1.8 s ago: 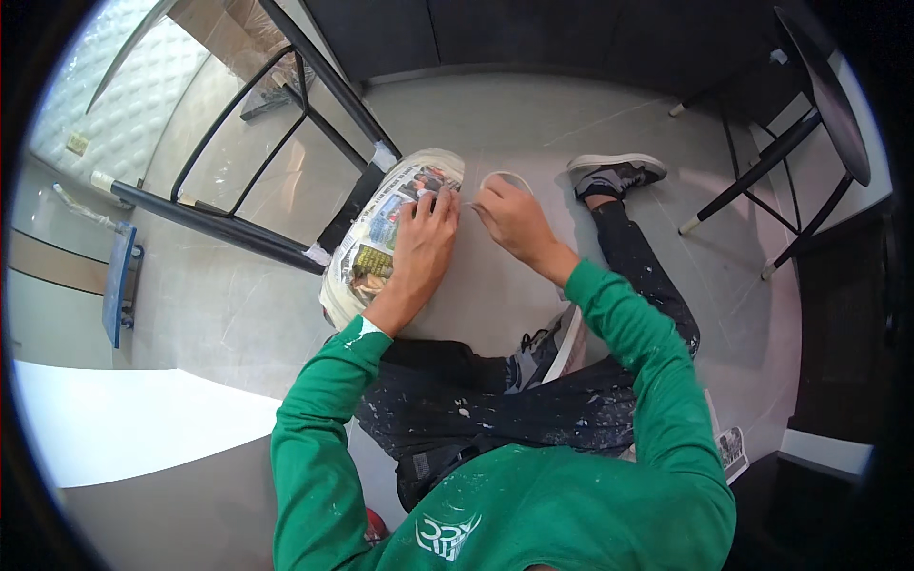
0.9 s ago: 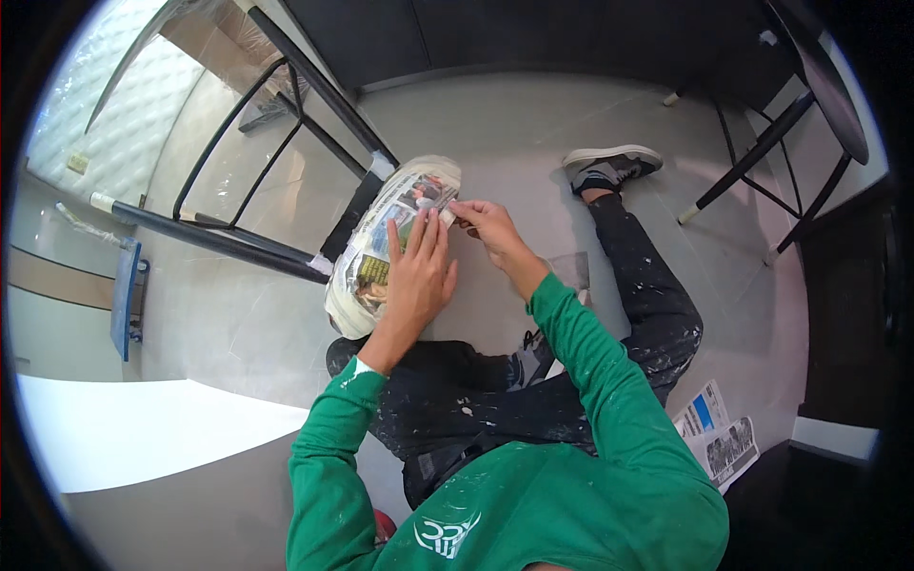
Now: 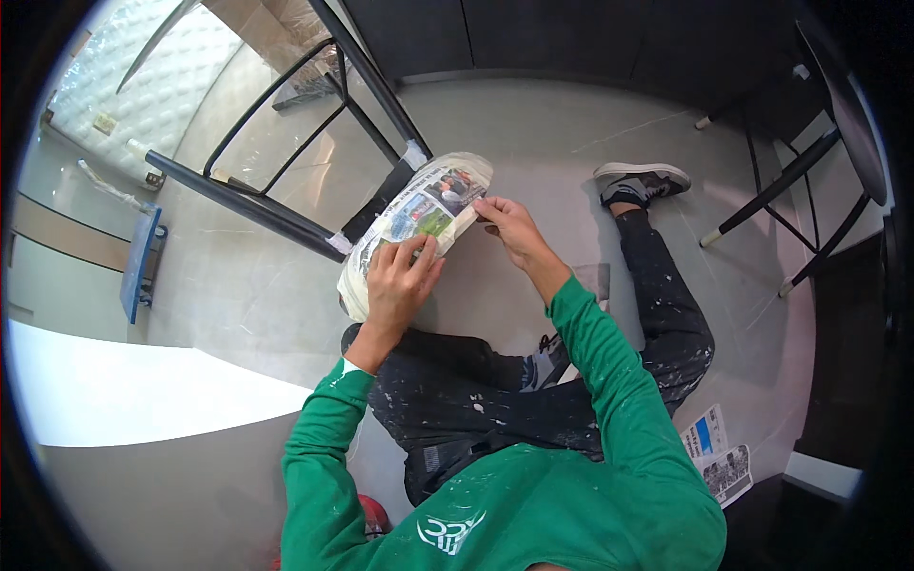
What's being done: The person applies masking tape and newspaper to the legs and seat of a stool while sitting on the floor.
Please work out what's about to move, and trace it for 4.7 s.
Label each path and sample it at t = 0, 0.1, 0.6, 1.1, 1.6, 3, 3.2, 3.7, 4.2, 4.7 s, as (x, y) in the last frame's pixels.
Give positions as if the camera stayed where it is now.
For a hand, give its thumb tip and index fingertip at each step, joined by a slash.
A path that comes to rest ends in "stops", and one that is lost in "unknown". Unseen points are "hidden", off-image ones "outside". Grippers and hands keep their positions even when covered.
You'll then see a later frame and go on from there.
black bar stool with newspaper-wrapped seat: (397, 226) (397, 226) (397, 226) (397, 226) (397, 226) (397, 226) (395, 230) (394, 236) (406, 232) (542, 214)
left hand: (435, 263)/(433, 239) (432, 267)/(434, 240) (426, 272)/(433, 241) (427, 272)/(433, 242) (428, 272)/(433, 242) (344, 256)/(291, 246) (255, 196)/(241, 202) (244, 187)/(248, 194) (227, 168)/(236, 171) (139, 140)/(178, 192)
right hand: (476, 201)/(474, 208) (477, 202)/(474, 209) (474, 224)/(469, 212) (463, 244)/(470, 224) (458, 244)/(467, 222) (494, 216)/(487, 192) (498, 211)/(512, 178) (489, 194)/(464, 204) (492, 195)/(482, 215) (659, 135)/(638, 140)

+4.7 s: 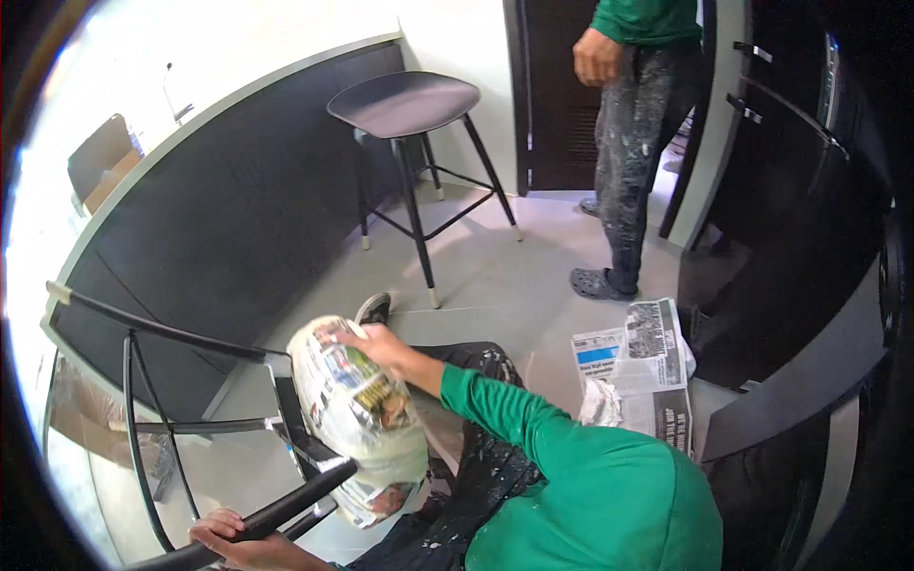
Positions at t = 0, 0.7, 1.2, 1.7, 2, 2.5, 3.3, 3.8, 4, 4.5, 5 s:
black bar stool with newspaper-wrapped seat: (343, 421) (387, 350) (390, 327) (400, 286) (399, 279) (357, 308) (201, 427) (199, 454) (201, 458) (206, 454) (206, 478)
left hand: (188, 527)/(224, 536) (218, 503)/(241, 498) (255, 507)/(268, 499) (295, 506)/(300, 494) (299, 502)/(307, 491) (285, 523)/(290, 507) (249, 549)/(239, 542) (270, 558)/(266, 559) (275, 563)/(266, 562) (282, 567)/(268, 552) (305, 505)/(307, 502)
right hand: (339, 335)/(338, 342) (316, 245)/(330, 257) (296, 231)/(314, 234) (282, 231)/(279, 222) (269, 227)/(272, 218) (242, 297)/(227, 292) (329, 502)/(299, 490) (289, 510)/(280, 502) (285, 513)/(276, 506) (329, 510)/(278, 498) (424, 338)/(429, 317)

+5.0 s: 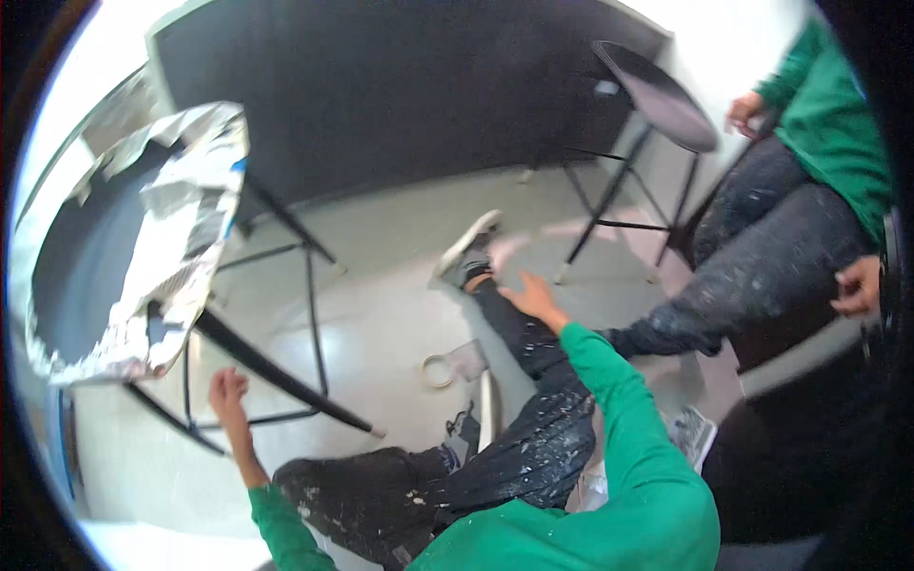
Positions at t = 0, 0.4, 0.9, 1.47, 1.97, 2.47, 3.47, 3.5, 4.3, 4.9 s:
roll of masking tape: (437, 371) (437, 371) (437, 371) (437, 371) (437, 371) (437, 371) (437, 371) (437, 371) (470, 350) (475, 349)
small gray piece of sandpaper: (466, 360) (466, 360) (466, 360) (466, 360) (466, 360) (466, 360) (466, 360) (466, 360) (483, 368) (491, 361)
left hand: (234, 366)/(240, 364) (267, 377)/(256, 378) (277, 376)/(262, 379) (246, 377)/(241, 359) (282, 340)/(287, 346) (266, 348)/(273, 355) (248, 354)/(251, 356) (249, 353)/(252, 354) (267, 358)/(271, 363) (284, 354)/(283, 357)
right hand: (510, 288)/(530, 271) (500, 323)/(527, 302) (502, 322)/(529, 301) (501, 324)/(527, 300) (505, 323)/(530, 297) (517, 320)/(540, 295) (477, 363)/(473, 347) (475, 369)/(471, 356) (485, 355)/(481, 341) (477, 359)/(490, 327)

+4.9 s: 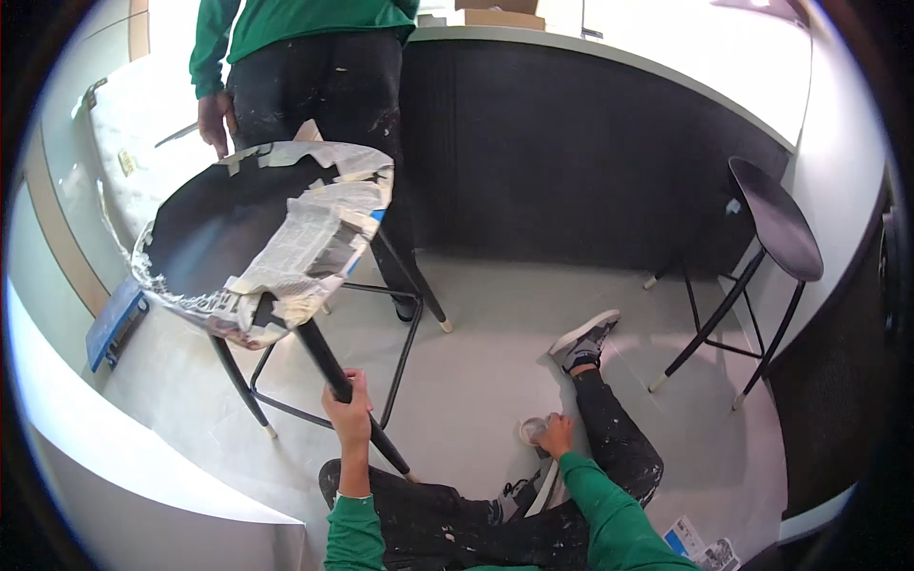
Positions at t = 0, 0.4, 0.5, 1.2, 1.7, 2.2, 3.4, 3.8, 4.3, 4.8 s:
black bar stool with newspaper-wrapped seat: (266, 243) (262, 245) (263, 246) (265, 235) (329, 276) (322, 273) (260, 247) stops
roll of masking tape: (533, 431) (537, 431) (539, 430) (559, 403) (717, 488) (655, 570) hidden hidden hidden hidden
left hand: (359, 374)/(357, 377) (367, 375)/(364, 379) (369, 375)/(365, 378) (358, 371)/(358, 374) (333, 365)/(334, 368) (325, 361)/(328, 360) (369, 375)/(366, 377) stops
right hand: (530, 441)/(553, 415) (534, 441)/(570, 420) (535, 441)/(570, 420) (556, 399)/(554, 393) (716, 490)/(716, 487) outside (608, 390)/(624, 403) stops

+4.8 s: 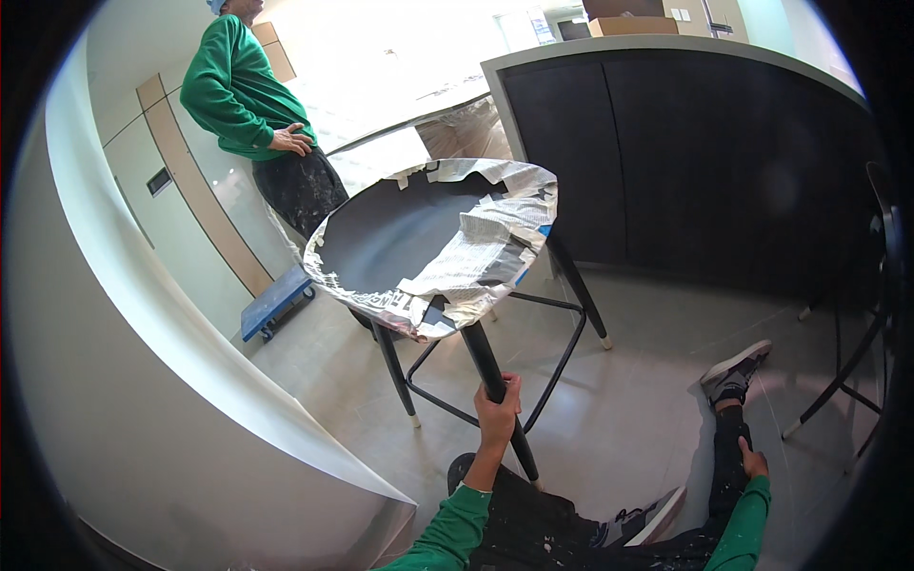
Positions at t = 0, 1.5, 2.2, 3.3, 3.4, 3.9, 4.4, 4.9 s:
black bar stool with newspaper-wrapped seat: (433, 248) (433, 248) (434, 250) (436, 254) (421, 257) (438, 241) (436, 230) (438, 247)
left hand: (515, 378)/(514, 380) (515, 379)/(512, 380) (513, 377)/(510, 381) (471, 313)/(447, 290) (471, 308)/(445, 283) (486, 308)/(477, 300) (454, 305)/(444, 286) (514, 415)/(500, 396)
right hand: (741, 438)/(755, 459) (740, 439)/(754, 459) (741, 440)/(754, 458) (731, 466)/(749, 455) (727, 470)/(744, 459) (720, 484)/(739, 468) (711, 519)/(733, 497) (721, 519)/(739, 506)

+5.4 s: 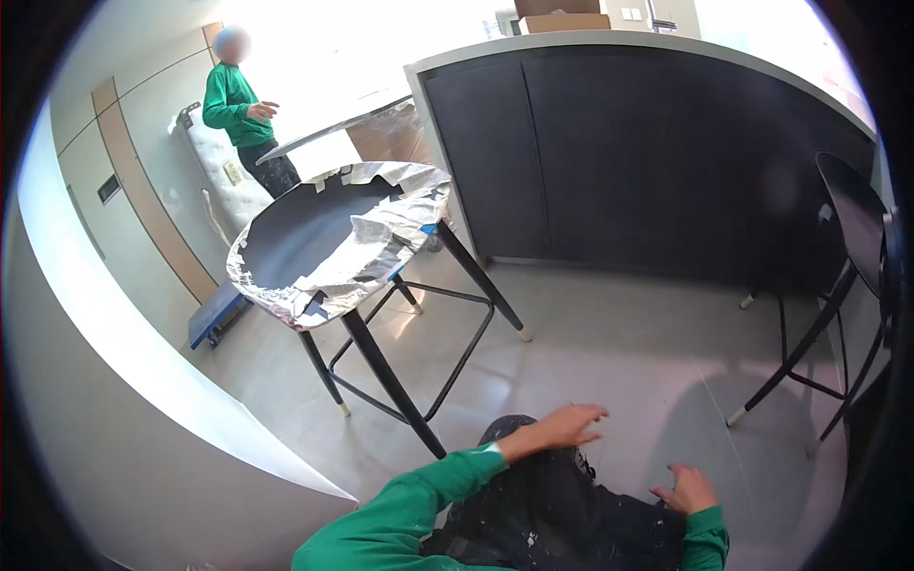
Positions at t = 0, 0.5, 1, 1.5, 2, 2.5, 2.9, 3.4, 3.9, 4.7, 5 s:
left hand: (593, 435)/(600, 413) (618, 451)/(615, 435) stops
right hand: (652, 490)/(671, 470) (617, 495)/(632, 475) stops

